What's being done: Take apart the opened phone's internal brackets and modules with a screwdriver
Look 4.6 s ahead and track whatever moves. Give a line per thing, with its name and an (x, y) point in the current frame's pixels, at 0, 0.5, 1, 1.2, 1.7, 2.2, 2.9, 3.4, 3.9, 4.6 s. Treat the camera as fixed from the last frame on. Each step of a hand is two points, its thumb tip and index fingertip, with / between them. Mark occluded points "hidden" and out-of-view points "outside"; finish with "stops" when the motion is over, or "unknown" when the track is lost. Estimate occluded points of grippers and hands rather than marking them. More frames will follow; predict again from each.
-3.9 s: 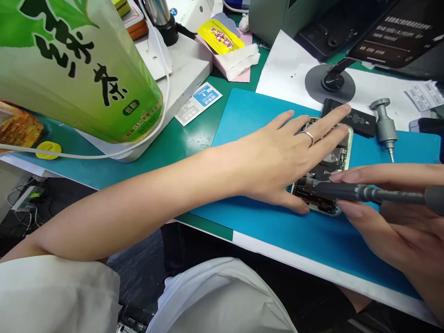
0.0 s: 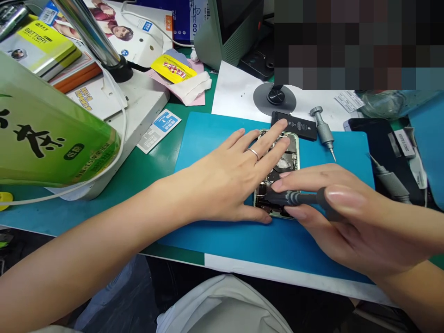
dark gray precision screwdriver: (297, 198) (382, 168) outside outside (398, 122) (358, 104) stops
silver precision screwdriver: (324, 131) (324, 131) (324, 131) (324, 131) (324, 131) (324, 131) (427, 166) (377, 124) (356, 121) (356, 121)
left hand: (266, 211)/(294, 146) (268, 217)/(299, 146) (262, 178)/(299, 144) (268, 163)/(305, 120) (270, 129)/(279, 127) (267, 132)/(273, 138) (270, 143)/(269, 155) (272, 147)/(272, 157) (272, 149)/(272, 159) (276, 154)/(275, 163)

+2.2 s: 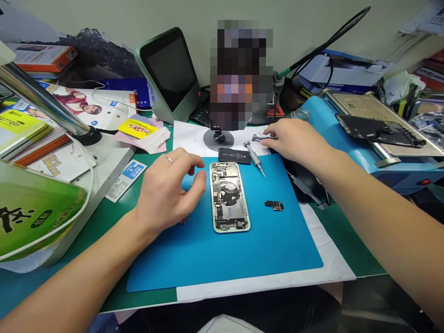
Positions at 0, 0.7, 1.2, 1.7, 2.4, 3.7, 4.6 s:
silver precision screwdriver: (255, 158) (287, 175) (270, 151) (259, 150) stops
silver precision screwdriver: hidden hidden hidden hidden (316, 192) (278, 182) (246, 170)
left hand: (199, 170)/(202, 174) (202, 177)/(205, 185) (205, 179)/(207, 186) (206, 180)/(208, 187) (209, 183)/(211, 189) (225, 197)/(226, 193) (225, 192)/(227, 193)
right hand: (258, 141)/(262, 141) (279, 174)/(275, 172) (272, 156)/(264, 152) (284, 165)/(286, 164) (313, 198)/(308, 180) (295, 178)/(275, 176) (265, 169)/(249, 170)

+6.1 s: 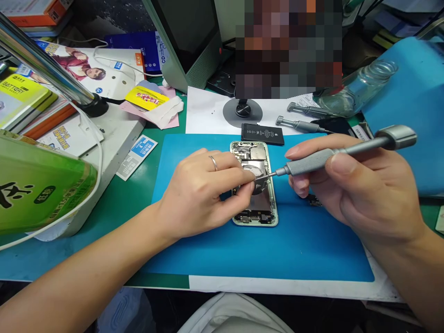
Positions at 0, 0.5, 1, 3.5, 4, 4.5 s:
silver precision screwdriver: (325, 158) (322, 159) (321, 160) hidden hidden (259, 220)
left hand: (250, 179)/(252, 184) (249, 178)/(251, 184) (249, 178)/(250, 185) (238, 180)/(251, 153) (239, 183)/(253, 156) (246, 203)/(263, 163)
right hand: (332, 154)/(294, 153) (324, 154)/(292, 155) (323, 157)/(290, 155) unknown

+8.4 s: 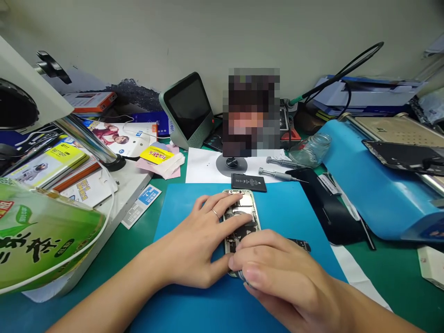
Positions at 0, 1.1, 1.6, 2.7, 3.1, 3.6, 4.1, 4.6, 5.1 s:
silver precision screwdriver: (243, 274) (241, 270) (237, 267) (284, 205) (271, 197) (270, 202) (273, 200) (272, 189) (209, 182)
left hand: (233, 257)/(253, 223) (235, 257)/(252, 222) (234, 245)/(249, 218) (218, 207)/(226, 206) (222, 207)/(215, 224) (219, 211)/(229, 210) (201, 205)/(214, 209) (191, 200)/(194, 206) (153, 201)/(154, 199)
right hand: (254, 276)/(246, 281) (255, 273)/(243, 277) (252, 271)/(237, 262) (282, 194)/(292, 159) (271, 197)/(268, 178) (271, 201)/(263, 185) (275, 198)/(266, 191) (279, 192)/(264, 184) (221, 185)/(206, 182)

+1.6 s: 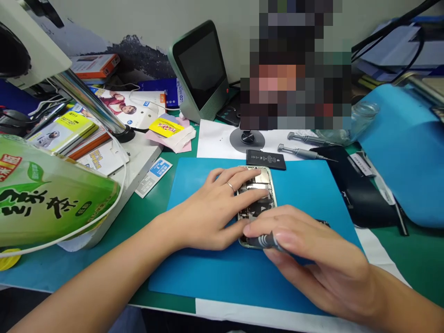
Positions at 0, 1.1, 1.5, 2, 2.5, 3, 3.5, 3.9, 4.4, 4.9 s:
silver precision screwdriver: (265, 240) (325, 177) (300, 172) (294, 178) (297, 177) (299, 166) (226, 156) (203, 150) (212, 155) (225, 163)
left hand: (250, 221)/(268, 195) (236, 181)/(244, 181) (242, 181)/(232, 198) (238, 184)/(248, 185) (222, 174)/(233, 182) (208, 171)/(212, 177) (168, 166)/(169, 164) (166, 157)/(165, 156) (217, 166)/(216, 165) (239, 191)/(244, 191)
right hand: (273, 246)/(268, 235) (314, 169)/(337, 126) (296, 174)/(294, 153) (293, 180)/(285, 162) (299, 176)/(287, 169) (306, 170)/(287, 161) (237, 160)/(220, 157) (207, 150)/(205, 155) (302, 187)/(288, 185) (334, 238)/(316, 219)

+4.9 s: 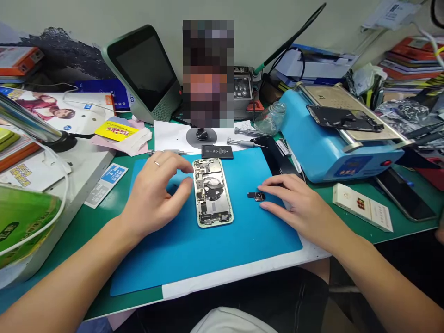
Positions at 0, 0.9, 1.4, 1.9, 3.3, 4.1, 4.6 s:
left hand: (189, 177)/(192, 176) (189, 174)/(193, 176) (189, 176)/(193, 177) (189, 176)/(194, 178) (192, 178)/(198, 181) stops
right hand: (264, 200)/(255, 190) (263, 199)/(255, 194) (262, 197)/(257, 197) (268, 194)/(265, 196) (268, 200)/(259, 196) (269, 200)/(261, 192) (268, 193)/(257, 191)

